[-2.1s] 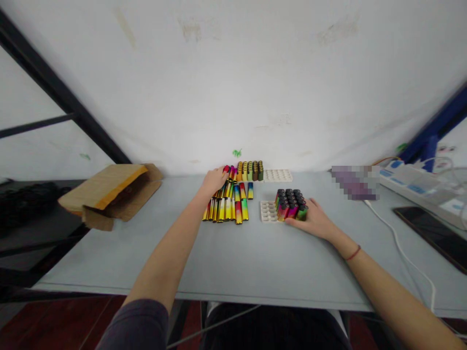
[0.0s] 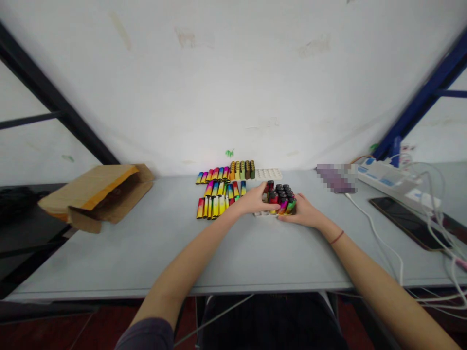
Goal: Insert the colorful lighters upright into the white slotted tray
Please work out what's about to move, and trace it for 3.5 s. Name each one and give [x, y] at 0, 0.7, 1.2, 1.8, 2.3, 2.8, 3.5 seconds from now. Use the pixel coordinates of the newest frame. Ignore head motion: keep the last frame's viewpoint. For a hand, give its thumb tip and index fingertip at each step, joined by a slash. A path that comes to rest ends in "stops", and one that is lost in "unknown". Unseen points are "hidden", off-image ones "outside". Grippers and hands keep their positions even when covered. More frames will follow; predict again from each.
bunch of colorful lighters: [270, 193] [270, 194] [268, 192] [227, 176] [232, 183] [229, 185] [228, 189]
left hand: [280, 210]/[274, 191] [277, 201]/[271, 194] [276, 195]/[270, 185] [230, 184]/[225, 177] [235, 184]/[227, 177] [228, 181]/[225, 174] [251, 192]/[252, 187]

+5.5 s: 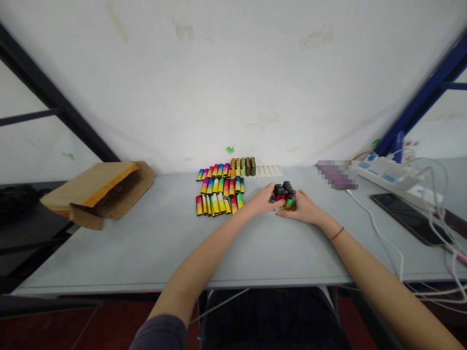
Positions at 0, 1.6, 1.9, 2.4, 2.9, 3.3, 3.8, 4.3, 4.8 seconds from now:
bunch of colorful lighters: [279, 193] [243, 184] [203, 173] [214, 176] [214, 180] [212, 180] [204, 184] stops
left hand: [284, 203]/[281, 193] [245, 172]/[243, 175] [214, 173]/[209, 172] [219, 183]/[213, 177] [222, 177]/[212, 173] [220, 174]/[211, 174] [224, 175]/[216, 171] [291, 209]/[283, 183] [294, 207]/[289, 191]
right hand: [277, 212]/[279, 201] [276, 212]/[279, 198] [277, 212]/[280, 200] [276, 212]/[279, 200] [276, 212]/[279, 198] [277, 212]/[279, 198] [276, 213]/[279, 199] [279, 212]/[280, 192] [278, 213]/[278, 191]

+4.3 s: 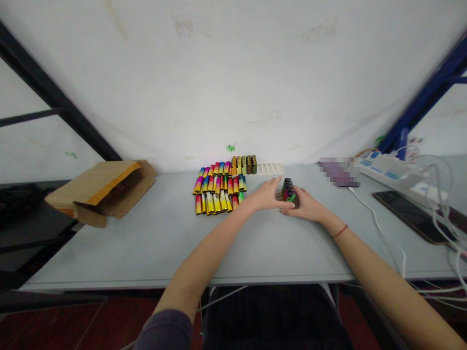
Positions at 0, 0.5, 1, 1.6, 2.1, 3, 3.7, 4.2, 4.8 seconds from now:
white slotted tray: [273, 199] [273, 199] [273, 199] [273, 199] [273, 199] [273, 199] [305, 179] [294, 170] [295, 170]
bunch of colorful lighters: [289, 192] [287, 191] [286, 190] [286, 190] [285, 188] [279, 183] [267, 194] [271, 196] [249, 193]
left hand: [292, 207]/[284, 181] [295, 205]/[290, 188] [288, 206]/[289, 185] [293, 199]/[287, 189] [291, 195]/[287, 184] [291, 190]/[280, 178] [278, 200]/[270, 190] [280, 199]/[273, 195] [261, 183]/[255, 189]
right hand: [280, 210]/[281, 189] [279, 211]/[279, 189] [279, 211]/[281, 192] [278, 210]/[282, 197] [278, 210]/[279, 191] [278, 209]/[279, 188] [312, 186]/[308, 182] [300, 172]/[301, 166] [261, 199]/[264, 201]

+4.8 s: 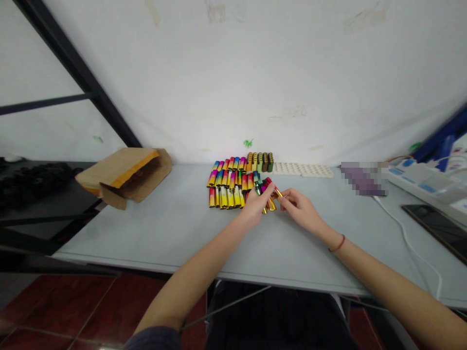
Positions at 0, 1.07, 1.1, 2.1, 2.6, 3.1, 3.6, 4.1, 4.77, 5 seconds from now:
bunch of colorful lighters: [264, 191] [259, 185] [258, 185] [244, 184] [246, 184] [250, 188] [253, 194] [256, 200] stops
green and gold lighter: hidden hidden hidden hidden hidden hidden [283, 198] [268, 201] [269, 207] [269, 207]
red and gold lighter: [274, 189] hidden hidden [263, 196] stops
left hand: [279, 181]/[271, 187] [273, 175]/[267, 178] [274, 174]/[268, 178] [251, 161]/[248, 171] [253, 167]/[249, 173] [257, 167]/[256, 173] [282, 197]/[276, 211] [258, 193]/[260, 194] [268, 179]/[267, 182] [269, 173]/[270, 175]
right hand: [278, 198]/[279, 200] [263, 189]/[261, 188] [264, 188]/[261, 189] [267, 184]/[265, 190] [276, 181]/[278, 185] [266, 186]/[265, 188] [279, 204]/[279, 205] [262, 203]/[266, 198] [276, 184]/[275, 185] [272, 181]/[268, 180]

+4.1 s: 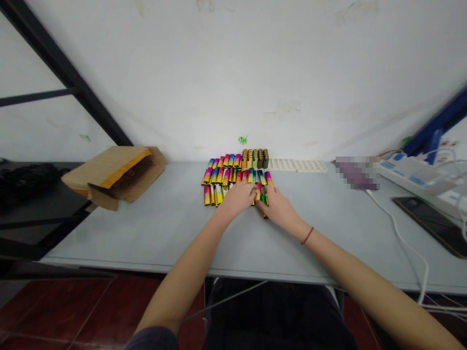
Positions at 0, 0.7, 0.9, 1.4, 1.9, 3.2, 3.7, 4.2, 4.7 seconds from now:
purple and gold lighter: [269, 178] [271, 177] [264, 174] [256, 174] [264, 177] [267, 178] [257, 175] [257, 181] [268, 180]
left hand: [254, 191]/[256, 191] [263, 176]/[262, 179] [265, 170]/[266, 172] [256, 169]/[257, 167] [265, 176]/[265, 171] [272, 179]/[269, 174] [262, 170]/[257, 162] [259, 170]/[259, 168] [269, 175]/[270, 171]
right hand: [258, 200]/[262, 195] [272, 181]/[271, 182] [267, 178]/[264, 177] [272, 174]/[271, 176] [275, 175]/[272, 175] [272, 173]/[271, 172] [274, 175]/[266, 173] [275, 178]/[269, 174] [270, 172]/[273, 168]

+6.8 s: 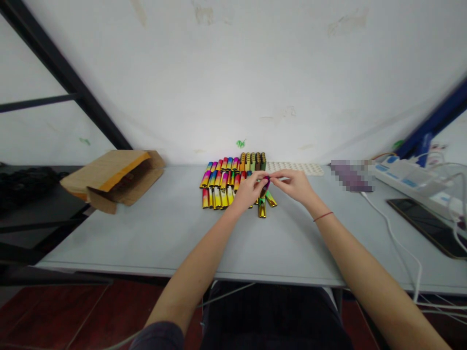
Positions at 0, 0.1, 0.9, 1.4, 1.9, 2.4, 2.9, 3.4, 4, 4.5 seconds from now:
purple and gold lighter: [265, 186] [265, 184] [264, 180] [280, 181] [269, 181] [267, 182] stops
left hand: [266, 180]/[269, 176] [264, 177]/[266, 173] [265, 175]/[261, 168] [272, 199]/[272, 194] [273, 201]/[272, 193] [269, 200]/[269, 194] [266, 211]/[260, 214] [266, 218]/[257, 223] stops
right hand: [269, 180]/[266, 180] [268, 179]/[263, 175] [265, 185]/[264, 182] [280, 184]/[279, 182] [271, 183]/[273, 188] [266, 180]/[268, 188] [286, 192]/[285, 188] [287, 194]/[285, 188] [286, 194]/[285, 187] [291, 189]/[289, 185]

